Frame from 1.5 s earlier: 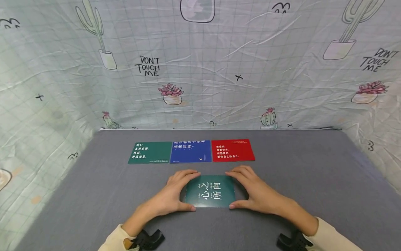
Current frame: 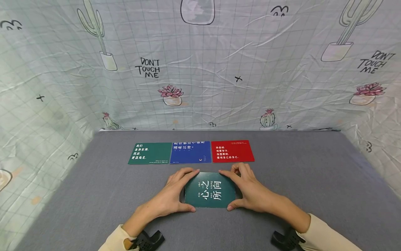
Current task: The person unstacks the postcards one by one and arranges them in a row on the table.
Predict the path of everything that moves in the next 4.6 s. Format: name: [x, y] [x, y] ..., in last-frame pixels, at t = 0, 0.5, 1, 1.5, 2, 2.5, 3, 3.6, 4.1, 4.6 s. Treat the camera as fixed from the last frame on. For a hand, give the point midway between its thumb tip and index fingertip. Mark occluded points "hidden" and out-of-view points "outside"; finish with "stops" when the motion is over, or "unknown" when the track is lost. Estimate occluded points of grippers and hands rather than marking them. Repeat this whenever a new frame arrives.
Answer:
teal postcard with large white characters: [210, 190] [210, 190] [215, 182] [227, 174] [240, 166] [252, 161] [262, 155] [271, 150] [276, 149] [276, 150]
left hand: [196, 191] [195, 189] [201, 182] [210, 177] [222, 169] [233, 163] [243, 157] [253, 152] [259, 151] [258, 152]
right hand: [222, 191] [222, 191] [229, 184] [242, 176] [254, 169] [264, 163] [274, 157] [283, 153] [288, 150] [287, 153]

